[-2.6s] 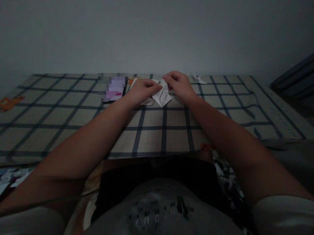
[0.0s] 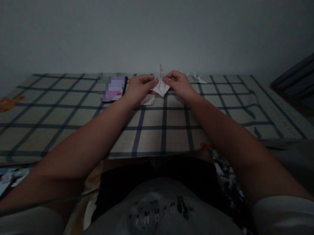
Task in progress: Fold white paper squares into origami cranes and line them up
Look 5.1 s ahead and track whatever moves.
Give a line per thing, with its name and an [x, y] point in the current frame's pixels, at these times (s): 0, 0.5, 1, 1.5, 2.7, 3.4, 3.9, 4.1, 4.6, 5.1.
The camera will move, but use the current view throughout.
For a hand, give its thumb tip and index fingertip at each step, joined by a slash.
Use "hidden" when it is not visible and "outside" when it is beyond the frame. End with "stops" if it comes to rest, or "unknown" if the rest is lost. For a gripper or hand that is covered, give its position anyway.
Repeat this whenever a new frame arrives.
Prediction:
left hand: [161, 79]/[159, 82] [160, 80]/[159, 82] [164, 85]/[159, 73] [163, 86]/[159, 72] [163, 87]/[161, 70] [164, 88]/[161, 70] [162, 89]/[161, 70] [161, 81]/[158, 72] [160, 79]/[156, 82] [160, 80]/[157, 83]

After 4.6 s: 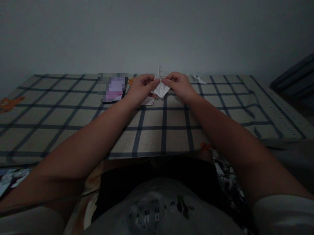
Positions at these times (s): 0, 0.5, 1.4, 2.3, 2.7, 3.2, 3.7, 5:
left hand: [160, 79]/[156, 82] [160, 80]/[157, 84] [156, 77]/[154, 80] [160, 78]/[156, 71] [162, 77]/[154, 70] [159, 76]/[152, 66] [161, 84]/[154, 67] [160, 89]/[156, 69]
right hand: [158, 79]/[164, 82] [158, 80]/[162, 82] [157, 86]/[162, 87] [159, 79]/[164, 81] [158, 80]/[163, 80] [158, 77]/[163, 74] [156, 79]/[162, 81] [159, 78]/[166, 84]

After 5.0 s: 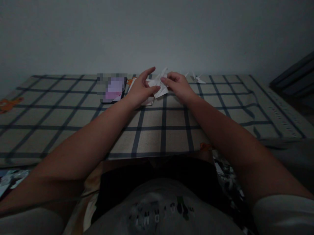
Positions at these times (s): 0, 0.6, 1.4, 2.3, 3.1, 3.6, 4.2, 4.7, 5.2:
partly folded white paper crane: [160, 86] [158, 85] [158, 85] [157, 81] [155, 82] [157, 82] [158, 85] stops
left hand: [159, 89]/[155, 69] [158, 79]/[151, 65] [159, 81]/[150, 63] [157, 77]/[149, 67] [158, 82]/[156, 81] [160, 83]/[158, 84] [159, 87]/[156, 89] [158, 86]/[155, 88] [159, 88]/[157, 90]
right hand: [159, 78]/[166, 84] [155, 81]/[163, 87] [155, 79]/[163, 87] [159, 80]/[165, 78] [157, 86]/[156, 84] [158, 82]/[160, 83] [160, 85]/[161, 86] [158, 84]/[160, 84] [160, 85]/[162, 86]

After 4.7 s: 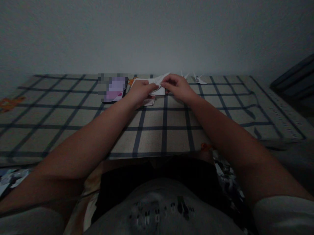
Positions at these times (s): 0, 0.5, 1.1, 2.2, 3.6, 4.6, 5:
right hand: [159, 84]/[161, 85] [161, 86]/[163, 86] [161, 83]/[161, 83] [159, 79]/[163, 78] [161, 83]/[167, 87] [161, 82]/[165, 87] [161, 81]/[165, 85]

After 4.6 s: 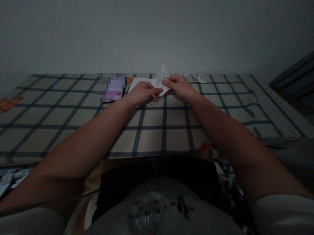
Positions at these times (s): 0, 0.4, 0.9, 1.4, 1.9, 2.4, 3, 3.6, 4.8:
left hand: [163, 91]/[160, 94] [163, 93]/[160, 93] [162, 87]/[158, 91] [159, 89]/[156, 92] [159, 88]/[157, 90] [156, 78]/[151, 83] [156, 77]/[153, 80] [161, 79]/[157, 84] [160, 82]/[154, 85]

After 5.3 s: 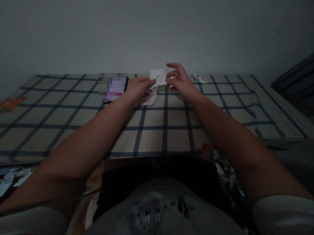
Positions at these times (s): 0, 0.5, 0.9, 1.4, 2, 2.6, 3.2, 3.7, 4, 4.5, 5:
partly folded white paper crane: [158, 78] [159, 83] [161, 85] [161, 84] [161, 85] [162, 87] [163, 86] [162, 86] [163, 83] [163, 85] [161, 88]
left hand: [156, 81]/[154, 84] [158, 85]/[155, 88] [160, 86]/[157, 89] [160, 89]/[160, 88] [159, 91]/[161, 87] [160, 93]/[162, 89] [165, 94]/[164, 89] [164, 94]/[163, 89] [160, 89]/[161, 84] [162, 91]/[161, 87] [162, 91]/[161, 90]
right hand: [164, 81]/[164, 70] [161, 91]/[158, 86] [160, 93]/[160, 90] [162, 93]/[159, 89] [162, 95]/[159, 90] [162, 93]/[161, 91] [161, 93]/[163, 91] [161, 91]/[163, 90] [164, 85]/[165, 76] [164, 86]/[162, 78] [163, 89]/[162, 80]

